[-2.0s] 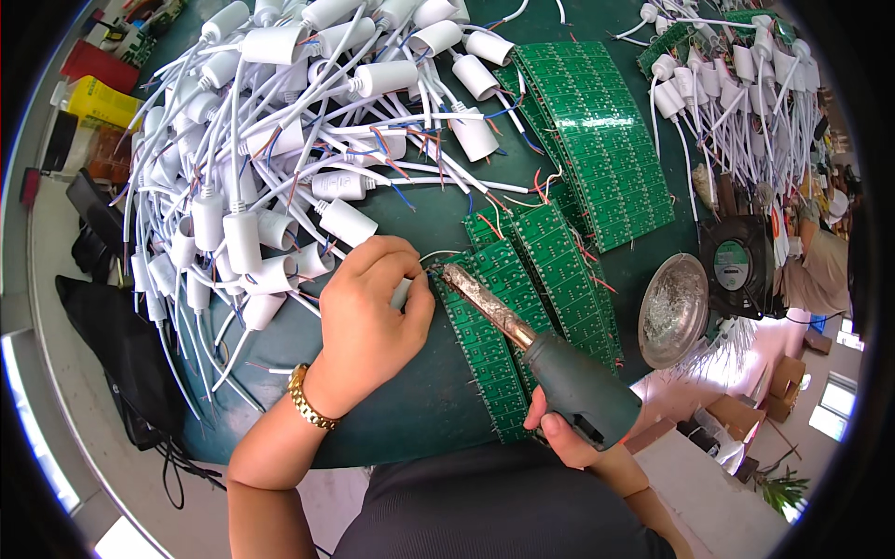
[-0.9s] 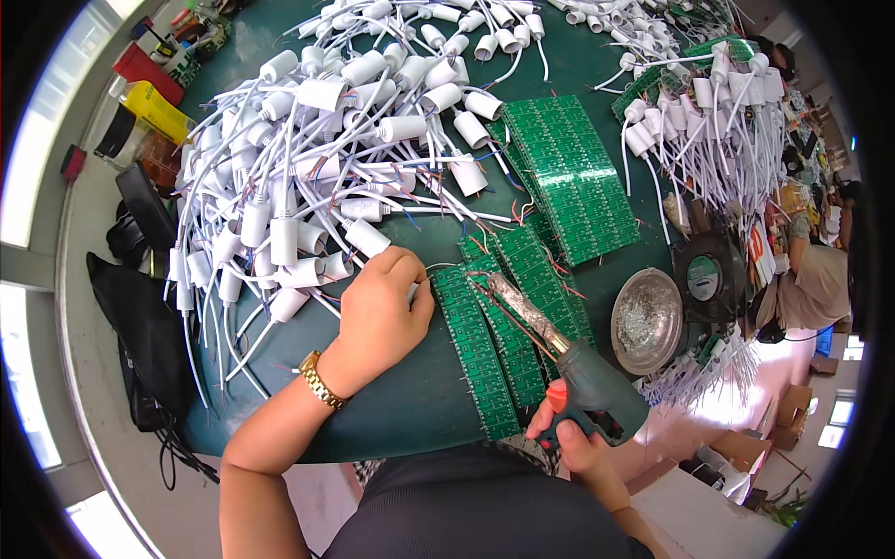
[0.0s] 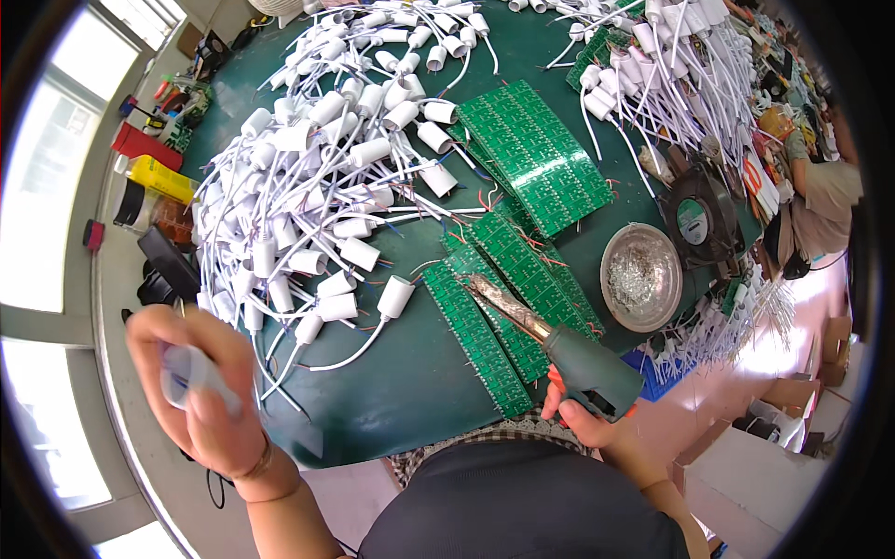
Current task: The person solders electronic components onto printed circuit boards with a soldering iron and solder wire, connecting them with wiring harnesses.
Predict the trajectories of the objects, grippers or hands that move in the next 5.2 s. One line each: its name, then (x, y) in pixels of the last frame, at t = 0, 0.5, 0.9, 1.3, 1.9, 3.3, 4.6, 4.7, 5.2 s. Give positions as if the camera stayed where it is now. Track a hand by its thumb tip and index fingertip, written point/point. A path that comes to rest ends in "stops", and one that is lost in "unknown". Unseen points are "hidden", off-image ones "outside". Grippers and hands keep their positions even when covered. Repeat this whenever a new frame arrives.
green soldering gun: (571, 356) (550, 333) (551, 331) (548, 342) (548, 366) (545, 371) (585, 353) stops
white lamp socket with cable: (193, 379) hidden hidden hidden (407, 311) hidden (405, 289) (405, 290) (403, 311)
left hand: (240, 377)/(219, 326) (421, 343)/(420, 322) (413, 342)/(413, 325) (404, 322)/(404, 314) (417, 310)/(414, 306) unknown
right hand: (558, 409)/(551, 367) (538, 392)/(526, 354) (541, 391)/(527, 355) (535, 399)/(527, 363) (533, 417)/(531, 391) (534, 424)/(531, 405) (562, 408)/(562, 377) (563, 408)/(563, 376) (570, 406)/(569, 370)

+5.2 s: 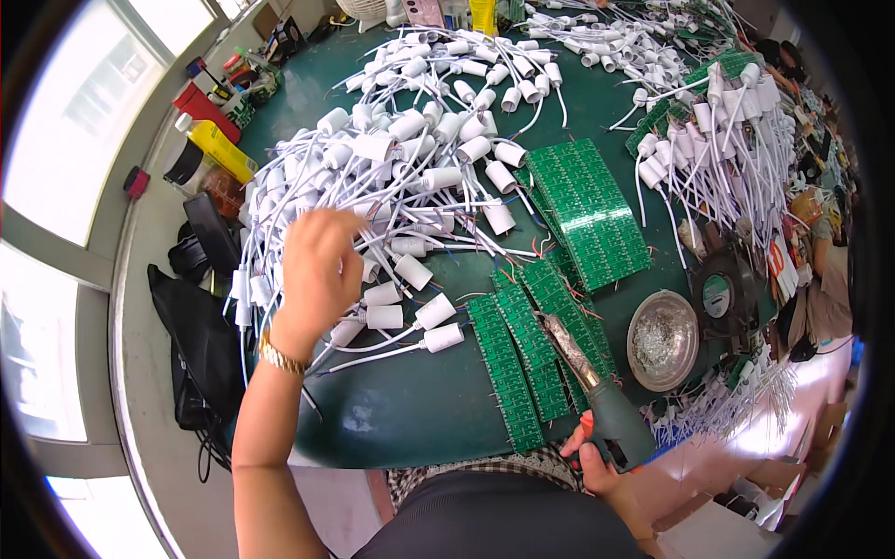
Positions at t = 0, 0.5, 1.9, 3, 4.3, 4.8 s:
green soldering gun: (604, 402) (586, 406) (581, 414) (585, 415) (574, 418) (572, 416)
left hand: (347, 243)/(359, 227) (447, 126)/(443, 123) (451, 373)/(466, 355) (447, 371)/(458, 352) (459, 346)/(462, 335) (457, 345)/(458, 339)
right hand: (578, 448)/(583, 415) (563, 453)/(565, 419) (553, 452)/(561, 425) (561, 454)/(565, 421) (551, 456)/(554, 441) (550, 457)/(552, 442)

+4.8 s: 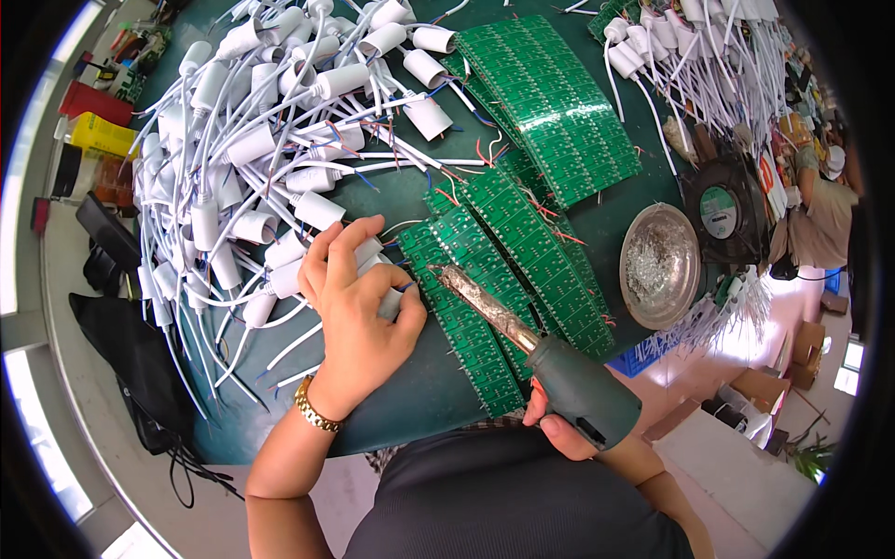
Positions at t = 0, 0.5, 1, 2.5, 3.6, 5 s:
green soldering gun: (557, 366) (539, 367) (571, 364) (568, 369) (545, 377) (574, 357)
left hand: (399, 295)/(398, 288) (403, 295)/(400, 290) (404, 294)/(401, 288) (399, 300)/(400, 299) (403, 293)/(402, 292) (353, 350)/(356, 327)
right hand: (537, 420)/(537, 399) (525, 427)/(523, 407) (542, 422)/(540, 397) (536, 424)/(535, 405) (534, 413)/(536, 405) (546, 409)/(545, 378)

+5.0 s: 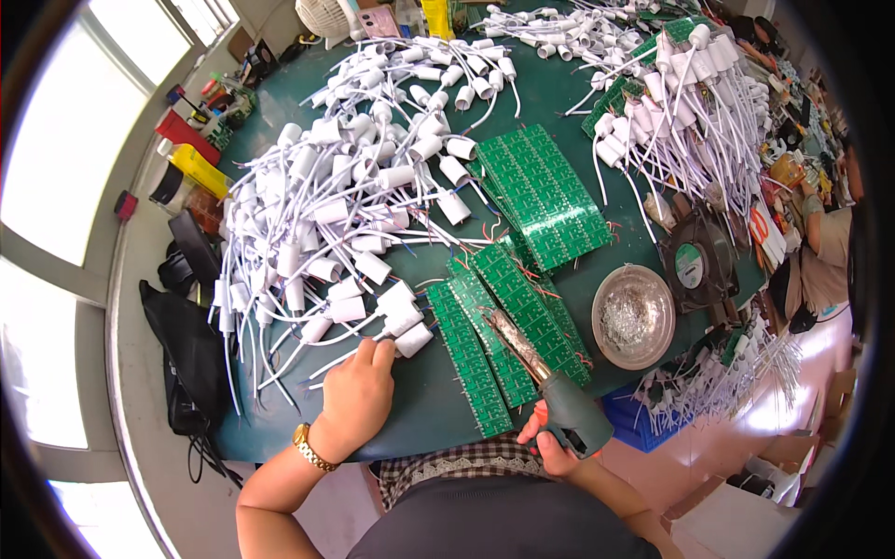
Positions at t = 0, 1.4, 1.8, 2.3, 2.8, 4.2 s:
green soldering gun: (559, 395) (564, 409) (572, 421) (563, 408) (536, 427) (531, 428)
white lamp socket with cable: (413, 340) (418, 317) stops
white lamp socket with cable: hidden (425, 408) (418, 360) (419, 359) (419, 359) (423, 352)
left hand: (381, 376)/(387, 357) (438, 432)/(434, 394) (436, 365)/(435, 341) (425, 356)/(431, 347) (429, 347)/(431, 344) (422, 342)/(423, 340)
right hand: (533, 438)/(535, 414) (532, 447)/(534, 407) (534, 453)/(531, 426) (530, 449)/(532, 412) (517, 463)/(515, 458) (509, 471)/(507, 447)

